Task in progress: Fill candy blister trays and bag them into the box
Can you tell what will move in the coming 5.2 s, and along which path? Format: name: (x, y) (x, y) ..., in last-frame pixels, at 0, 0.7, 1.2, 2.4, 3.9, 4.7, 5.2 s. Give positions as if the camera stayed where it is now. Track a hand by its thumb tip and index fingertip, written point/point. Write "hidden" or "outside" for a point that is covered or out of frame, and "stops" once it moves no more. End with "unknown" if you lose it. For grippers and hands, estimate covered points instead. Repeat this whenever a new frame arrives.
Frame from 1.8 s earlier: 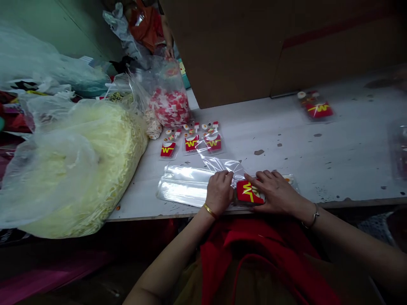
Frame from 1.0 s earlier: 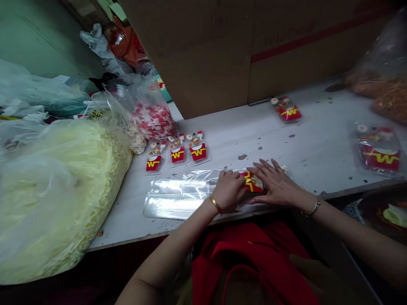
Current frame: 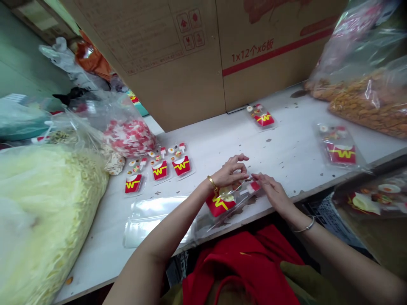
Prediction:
red fries-shaped candy blister tray: (230, 198) (266, 173) (302, 148) (306, 151) stops
red fries-shaped candy blister tray: (261, 117) (261, 117) (255, 134) (215, 217) (210, 209) (215, 201) (222, 195)
clear plastic sleeve bag: (224, 205) (270, 164) (304, 145) hidden hidden hidden hidden
clear plastic sleeve bag: hidden hidden hidden (170, 210) (172, 199) (203, 206) (216, 198)
left hand: (248, 176)/(245, 178) (268, 130)/(265, 132) (251, 148)/(250, 148) (186, 210)/(187, 215) (190, 220)/(189, 226) (206, 206)/(208, 196) (210, 197)/(208, 197)
right hand: (259, 177)/(250, 178) (264, 177)/(267, 157) (290, 157)/(297, 139) (221, 233)/(200, 204) (210, 223)/(200, 194) (216, 206)/(212, 193) (241, 186)/(243, 175)

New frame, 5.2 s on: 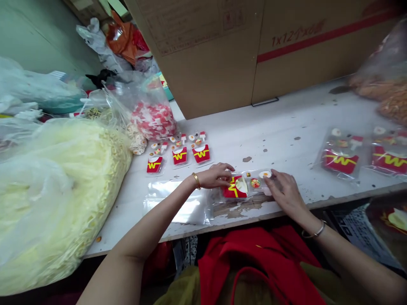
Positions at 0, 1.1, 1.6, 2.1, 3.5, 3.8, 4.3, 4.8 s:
red fries-shaped candy blister tray: (244, 186) (274, 185) outside (400, 150) stops
red fries-shaped candy blister tray: (200, 149) (200, 149) (200, 149) (218, 151) (243, 202) (244, 198) (243, 194) (244, 189)
clear plastic sleeve bag: (237, 188) (268, 189) (405, 138) hidden hidden hidden hidden hidden
clear plastic sleeve bag: hidden hidden hidden hidden (198, 180) (202, 179) (208, 173) (218, 187)
left hand: (230, 186)/(229, 186) (259, 142)/(255, 147) (229, 143)/(223, 135) (231, 167)/(231, 164) (221, 194)/(222, 196) (230, 201)/(229, 187) (218, 200)/(217, 203) (237, 205)/(236, 207)
right hand: (265, 179)/(267, 169) (277, 163)/(278, 157) outside/(401, 125) unknown

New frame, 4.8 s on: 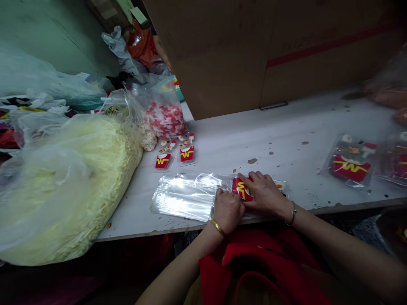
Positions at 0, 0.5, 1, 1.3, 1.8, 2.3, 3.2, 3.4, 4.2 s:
red fries-shaped candy blister tray: (248, 188) (257, 189) (244, 197) (246, 202) (321, 163) (347, 160) stops
red fries-shaped candy blister tray: (186, 150) (186, 150) (186, 150) (186, 150) (186, 150) (204, 150) (253, 187) (248, 198) (246, 200)
clear plastic sleeve bag: (223, 185) (248, 191) (236, 204) (245, 204) (321, 159) hidden hidden hidden hidden
clear plastic sleeve bag: hidden hidden hidden hidden hidden hidden hidden (193, 190) (203, 178)
left hand: (240, 204)/(238, 206) (239, 197)/(242, 184) (268, 181)/(263, 181) (271, 163)/(264, 165) (227, 148)/(219, 137) (214, 166)/(211, 166) (206, 196)/(205, 199) (212, 193)/(210, 197) (228, 199)/(224, 191)
right hand: (241, 199)/(239, 175) (268, 194)/(280, 171) (276, 181)/(268, 176) (271, 171)/(275, 171) (345, 143)/(333, 140) unknown

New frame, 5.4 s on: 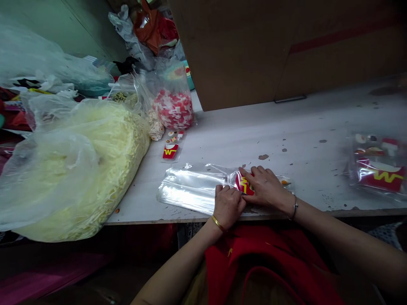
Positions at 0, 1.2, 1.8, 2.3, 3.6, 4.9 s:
red fries-shaped candy blister tray: (252, 184) (270, 177) (257, 175) (276, 185) hidden (360, 163)
red fries-shaped candy blister tray: (171, 147) (171, 147) (171, 147) (171, 147) (208, 145) (246, 198)
clear plastic sleeve bag: (226, 178) (253, 182) (247, 185) (257, 195) hidden hidden
left hand: (239, 197)/(238, 202) (245, 180)/(245, 180) (273, 171)/(271, 172) (286, 153)/(279, 154) (209, 157)/(209, 156) (224, 184)/(221, 189)
right hand: (242, 194)/(241, 169) (286, 183)/(289, 165) (286, 174)/(278, 168) (288, 161)/(291, 159) (289, 166)/(287, 147) (250, 219)/(234, 182)

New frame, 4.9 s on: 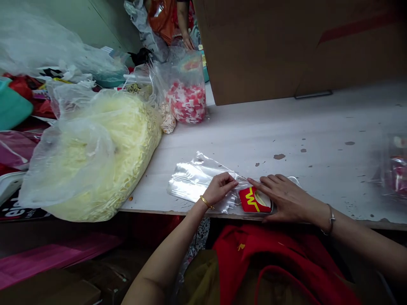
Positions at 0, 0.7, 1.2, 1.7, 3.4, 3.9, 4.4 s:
red fries-shaped candy blister tray: (396, 165) (396, 165) (396, 165) (396, 165) outside outside outside
red fries-shaped candy blister tray: (261, 197) (258, 193) (257, 190) (270, 184) hidden hidden outside
clear plastic sleeve bag: (216, 171) (226, 160) (226, 178) (259, 185) hidden hidden hidden
left hand: (237, 181)/(233, 186) (228, 189)/(228, 188) (245, 201)/(244, 204) (248, 190)/(250, 180) outside/(389, 131) outside outside
right hand: (263, 219)/(249, 180) (251, 213)/(248, 176) (248, 201)/(249, 171) (283, 195)/(305, 173) unknown

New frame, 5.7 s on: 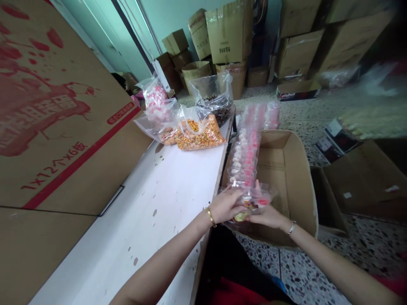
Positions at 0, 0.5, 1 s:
red fries-shaped candy blister tray: (251, 202) (248, 197) (242, 200)
left hand: (247, 212)/(250, 192) (252, 218)/(243, 186) (242, 204)/(246, 193)
right hand: (246, 217)/(254, 182) (240, 218)/(252, 183) (239, 221)/(254, 182)

